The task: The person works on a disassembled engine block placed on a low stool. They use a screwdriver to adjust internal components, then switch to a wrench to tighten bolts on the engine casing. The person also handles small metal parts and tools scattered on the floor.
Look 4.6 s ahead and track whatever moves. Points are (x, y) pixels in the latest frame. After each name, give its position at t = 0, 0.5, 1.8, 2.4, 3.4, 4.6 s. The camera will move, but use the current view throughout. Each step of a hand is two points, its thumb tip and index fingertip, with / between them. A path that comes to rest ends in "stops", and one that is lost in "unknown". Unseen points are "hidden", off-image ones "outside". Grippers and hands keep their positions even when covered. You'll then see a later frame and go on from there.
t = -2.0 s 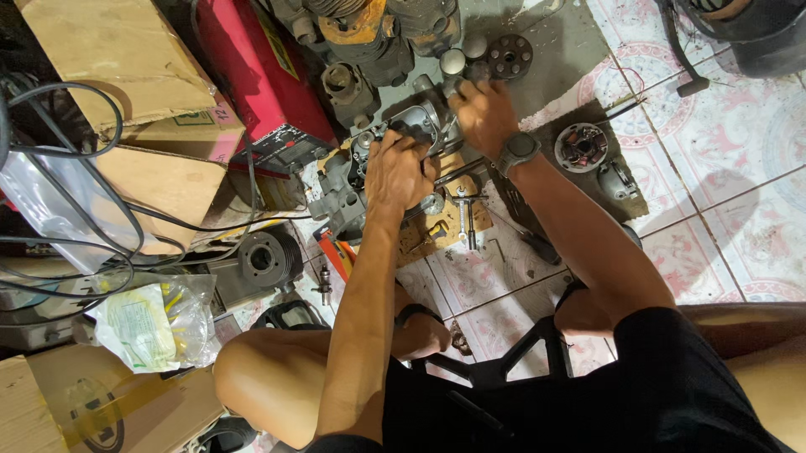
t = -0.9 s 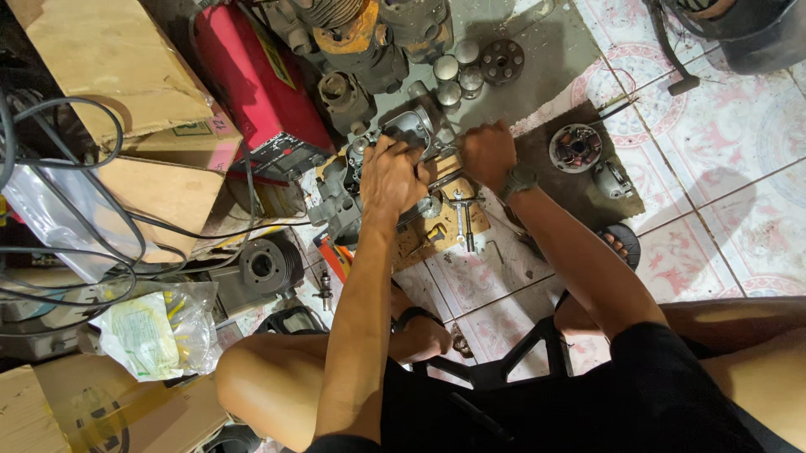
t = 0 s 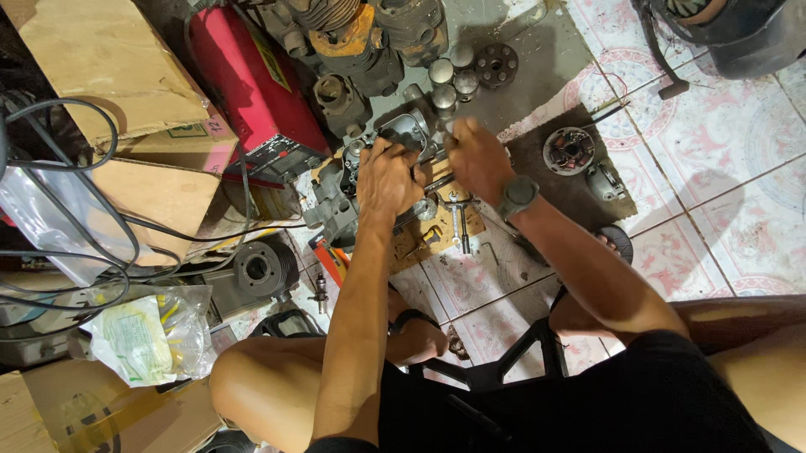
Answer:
right hand: (450, 143)/(453, 144) (456, 150)/(457, 155) (459, 164)/(464, 169) (437, 113)/(440, 114) (457, 149)/(460, 151) (462, 159)/(462, 162)

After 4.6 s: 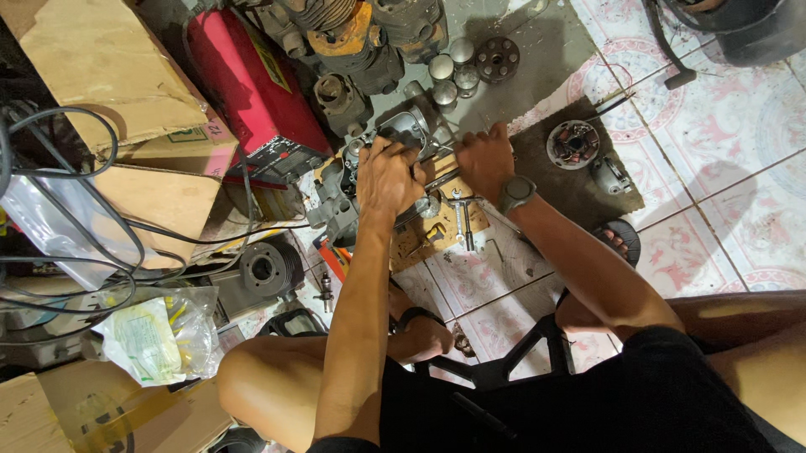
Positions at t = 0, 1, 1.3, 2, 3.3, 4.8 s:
small silver wrench: (447, 147) (443, 132) (448, 144) (437, 128) (441, 146) (439, 143)
right hand: (465, 154)/(464, 157) (447, 108)/(458, 116) (460, 151)/(464, 155) (436, 109)/(441, 111) (447, 151)/(457, 152) (444, 151)/(442, 145)

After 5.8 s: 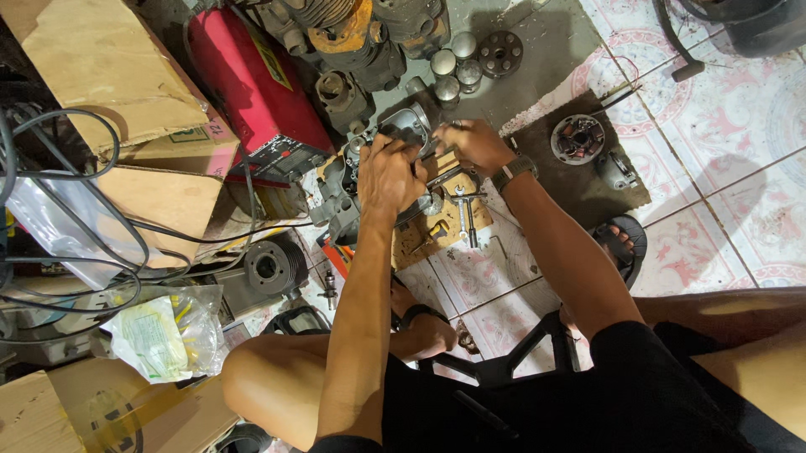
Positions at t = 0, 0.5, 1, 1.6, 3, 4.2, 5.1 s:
small silver wrench: (450, 128) (452, 128) (455, 128) (452, 127) (556, 187) (537, 170) (534, 215)
left hand: (418, 165)/(419, 151) (419, 165)/(420, 151) (421, 166)/(421, 150) (419, 163)/(418, 147) (423, 162)/(426, 149) (345, 134)/(374, 120) (347, 208)/(338, 194)
right hand: (441, 133)/(439, 139) (437, 136)/(431, 131) (439, 140)/(437, 147) (435, 134)/(440, 146) (538, 190)/(543, 199) (539, 175)/(535, 187) (543, 220)/(542, 222)

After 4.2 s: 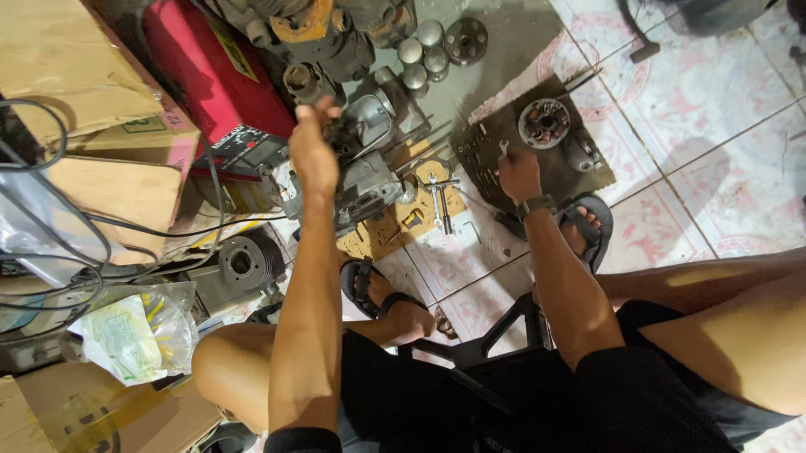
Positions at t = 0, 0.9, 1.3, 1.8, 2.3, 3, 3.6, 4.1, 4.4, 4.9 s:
small silver wrench: (504, 150) (507, 194) (514, 196) (518, 203) stops
thin L-shaped hex key: (475, 230) (475, 230) (475, 230) (469, 232) (396, 200) (338, 174) (307, 151) (301, 152) (430, 157) (468, 232)
left hand: (303, 114)/(334, 101) (313, 192)/(303, 178) (317, 188)/(305, 175) (317, 189)/(302, 178) (367, 203)/(364, 192) (294, 187)/(299, 174) (295, 159)/(296, 146) (304, 159)/(302, 144) (316, 164)/(315, 148) (415, 220)/(413, 222)
right hand: (507, 156)/(504, 168) (516, 202)/(515, 204) (511, 198)/(517, 193) (469, 229)/(481, 233) (408, 195)/(401, 187) (354, 182)/(352, 173) (325, 156)/(322, 152) (321, 156)/(317, 153) (442, 146)/(443, 145) (471, 235)/(470, 232)

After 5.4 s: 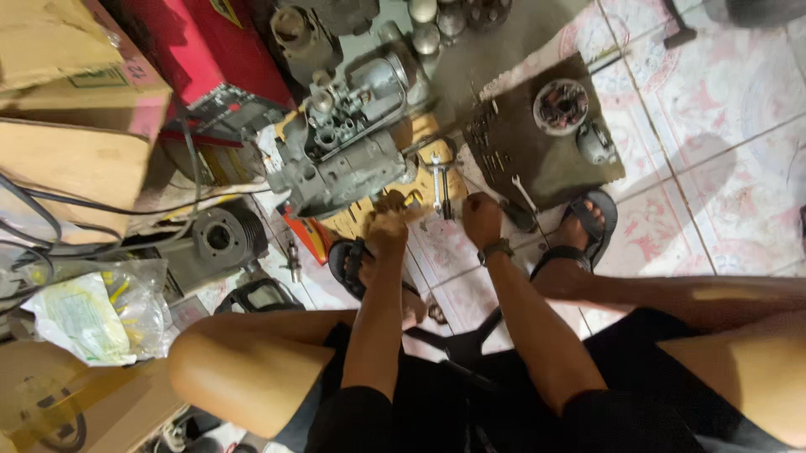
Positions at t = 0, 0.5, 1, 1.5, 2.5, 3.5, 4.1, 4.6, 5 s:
yellow and black screwdriver: (394, 209) (420, 198) (363, 117) (325, 94) (383, 164) (356, 185) (304, 84) (298, 56) (291, 57)
left hand: (391, 213)/(389, 218) (431, 218)/(427, 209) (318, 158)/(330, 140) (316, 136)/(312, 125) (329, 176)/(341, 157) (329, 189)/(315, 180) (275, 134)/(273, 115) (299, 113)/(300, 90) (302, 115)/(308, 92)
right hand: (465, 202)/(467, 200) (425, 182)/(426, 176) (365, 68)/(367, 66) (307, 96)/(319, 76) (366, 162)/(362, 140) (353, 186)/(347, 163) (302, 84)/(305, 43) (293, 66)/(284, 18) (289, 70)/(271, 24)

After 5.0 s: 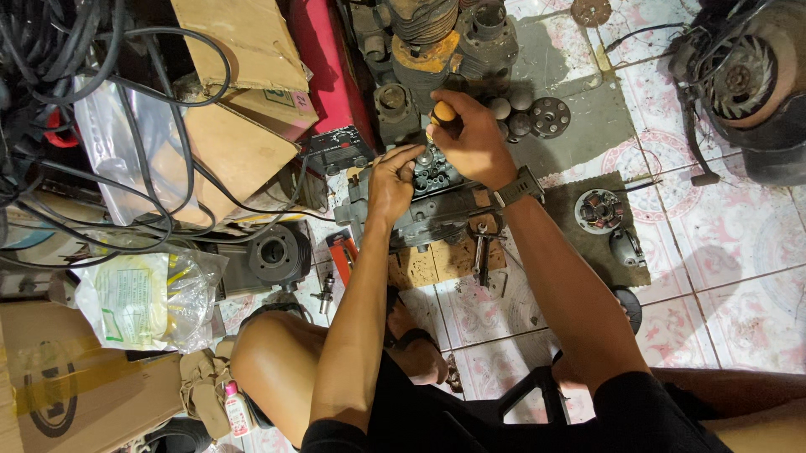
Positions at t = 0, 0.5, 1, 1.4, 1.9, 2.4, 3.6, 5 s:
yellow and black screwdriver: (441, 120) (442, 120) (436, 121) (429, 124) (421, 132) (430, 122) (430, 129) (426, 133)
right hand: (431, 128)/(431, 95) (432, 126)/(434, 94) (424, 131)/(430, 105) (417, 120)/(418, 117) (421, 113)/(408, 117) (421, 114)/(427, 106) (430, 125)/(424, 100) (423, 134)/(419, 106)

